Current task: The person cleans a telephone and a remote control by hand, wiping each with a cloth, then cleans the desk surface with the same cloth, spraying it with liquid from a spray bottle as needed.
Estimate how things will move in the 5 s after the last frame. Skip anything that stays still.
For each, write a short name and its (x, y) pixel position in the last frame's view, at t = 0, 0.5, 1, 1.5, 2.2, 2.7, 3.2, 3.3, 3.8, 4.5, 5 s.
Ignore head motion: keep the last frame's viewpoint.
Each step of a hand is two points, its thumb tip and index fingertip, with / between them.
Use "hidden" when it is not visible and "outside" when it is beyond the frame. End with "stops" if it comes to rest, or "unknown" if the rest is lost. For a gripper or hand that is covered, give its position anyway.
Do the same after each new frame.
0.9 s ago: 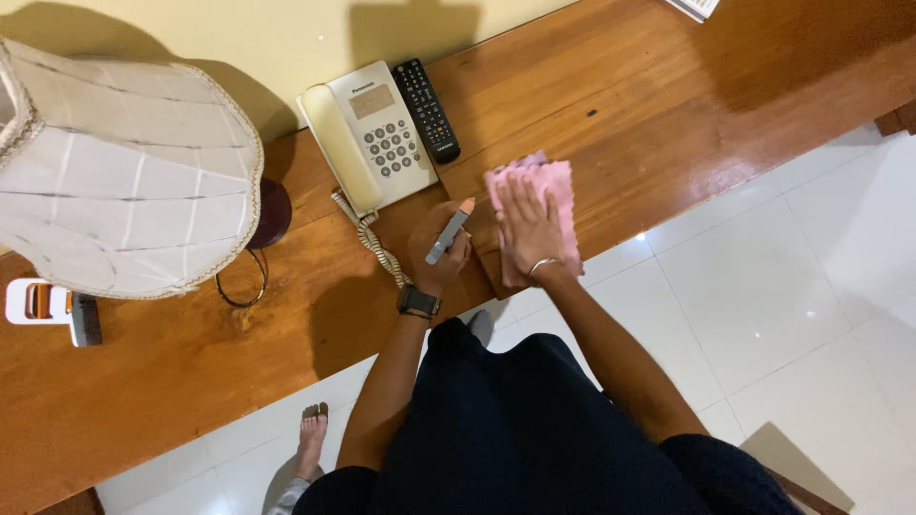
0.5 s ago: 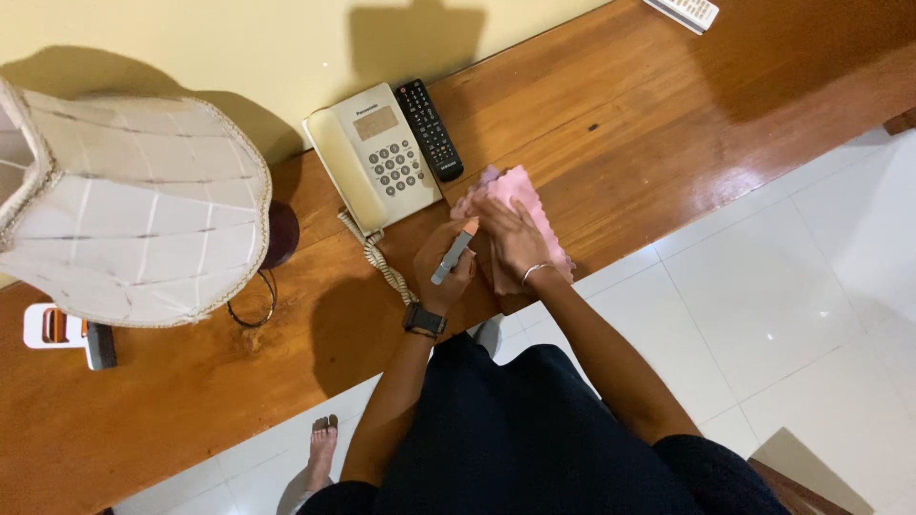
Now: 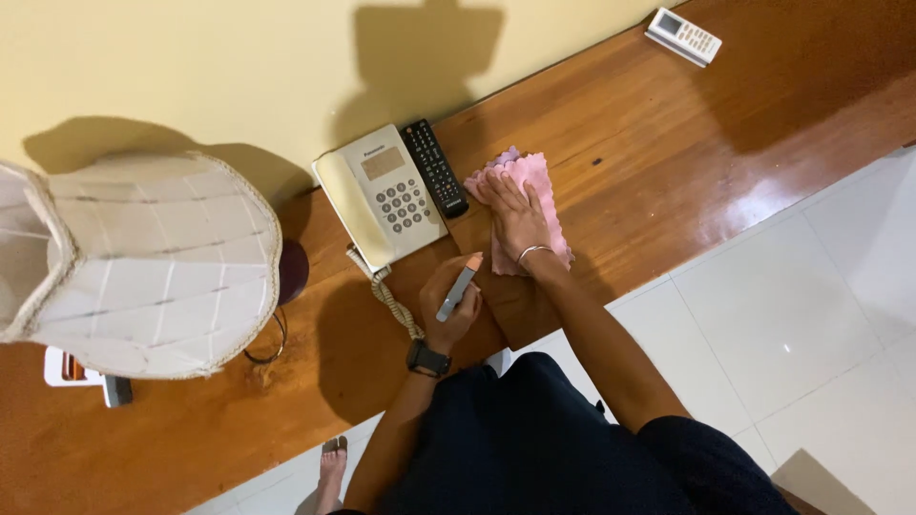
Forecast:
pink cloth: (520, 210) (517, 186) (505, 146) (554, 148) (556, 173) (543, 138) (539, 175) (544, 190) (560, 252) (586, 242) (641, 267)
spray bottle with grey and orange head: (459, 290) (476, 242) (482, 233) (484, 235) (489, 230) (493, 232) (489, 232) (492, 231) (504, 236) (520, 245) (528, 250)
left hand: (470, 280)/(475, 257) (487, 228)/(492, 204) (492, 224)/(501, 198) (496, 223)/(500, 200) (498, 221)/(498, 197) (505, 221)/(509, 193) (502, 223)/(502, 207) (503, 222)/(505, 208) (512, 228)/(517, 211) (535, 239)/(535, 242) (543, 243)/(553, 232)
right hand: (499, 211)/(482, 183) (493, 201)/(480, 160) (469, 150)/(463, 119) (522, 133)/(528, 107) (524, 158)/(531, 133) (515, 124)/(519, 100) (505, 170)/(514, 137) (508, 186)/(516, 152) (524, 248)/(529, 215) (551, 233)/(555, 202) (610, 247)/(629, 221)

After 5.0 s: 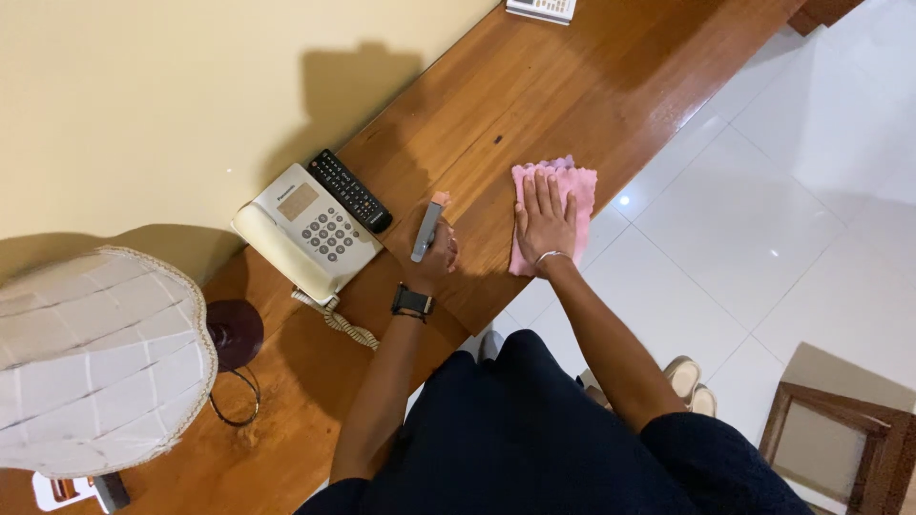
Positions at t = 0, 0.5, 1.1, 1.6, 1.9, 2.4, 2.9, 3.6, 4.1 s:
pink cloth: (552, 215) (498, 268) (491, 289) (566, 232) (571, 242) (519, 301) (463, 335) (446, 364) (450, 383)
spray bottle with grey and orange head: (432, 233) (434, 247) (434, 270) (459, 302) (466, 327) (424, 365) (395, 372) (382, 354) (383, 360)
left hand: (444, 223)/(449, 209) (441, 226)/(443, 210) (444, 258)/(451, 258) (464, 288)/(470, 265) (474, 310)/(480, 298) (430, 349)/(437, 332) (399, 356)/(403, 339) (390, 335)/(393, 318) (400, 342)/(394, 321)
right hand: (518, 206)/(527, 177) (464, 276)/(468, 241) (462, 330)/(451, 311) (534, 244)/(535, 216) (559, 230)/(595, 209) (530, 282)/(567, 269) (464, 322)/(500, 312) (451, 344)/(465, 328) (484, 365)/(450, 358)

